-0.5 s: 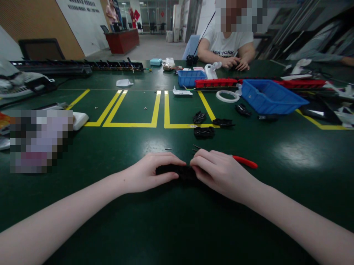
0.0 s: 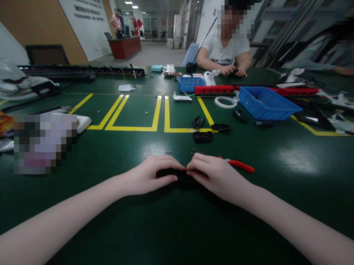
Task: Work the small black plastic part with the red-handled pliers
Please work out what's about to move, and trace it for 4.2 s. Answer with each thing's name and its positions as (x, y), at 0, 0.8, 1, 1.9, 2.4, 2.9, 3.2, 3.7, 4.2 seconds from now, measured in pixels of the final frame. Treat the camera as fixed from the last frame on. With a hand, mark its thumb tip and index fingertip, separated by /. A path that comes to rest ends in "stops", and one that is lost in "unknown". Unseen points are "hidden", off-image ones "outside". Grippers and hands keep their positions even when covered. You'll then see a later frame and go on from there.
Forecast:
red-handled pliers: (225, 160) (225, 160) (225, 160) (216, 159) (213, 161) (207, 169) stops
small black plastic part: (177, 175) (179, 177) (178, 178) (181, 172) (185, 176) (183, 170) (180, 168) (178, 169) (177, 168)
left hand: (177, 178)/(189, 170) (177, 180)/(191, 173) (176, 181)/(187, 176) (174, 179)/(180, 168) (188, 184)/(192, 165) (185, 176)/(184, 161) (185, 176)/(181, 164) stops
right hand: (190, 170)/(188, 173) (192, 173)/(187, 174) (191, 173)/(188, 176) (211, 167)/(210, 148) (211, 166)/(210, 156) (208, 171)/(200, 156) (204, 175)/(203, 152) (208, 173)/(212, 159) (205, 176)/(210, 162)

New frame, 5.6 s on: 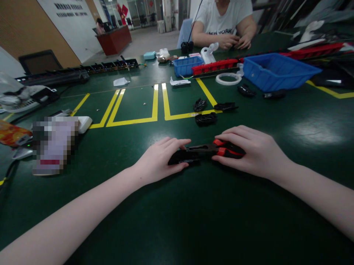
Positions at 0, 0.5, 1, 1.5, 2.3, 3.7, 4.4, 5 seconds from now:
left hand: (184, 163)/(191, 143) (185, 164)/(191, 150) (185, 165)/(189, 155) (186, 165)/(190, 154) (185, 166)/(191, 154) stops
right hand: (215, 155)/(216, 141) (215, 157)/(216, 146) (216, 157)/(216, 145) (216, 157)/(218, 146) (217, 158)/(221, 146) stops

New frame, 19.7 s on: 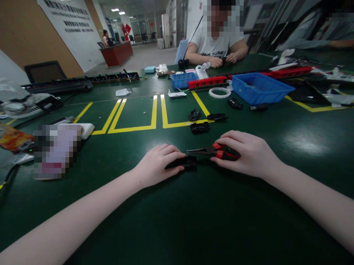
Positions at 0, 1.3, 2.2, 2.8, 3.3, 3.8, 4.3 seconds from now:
red-handled pliers: (214, 152) (211, 156) stops
right hand: (214, 157)/(216, 145) (212, 161)/(214, 152) stops

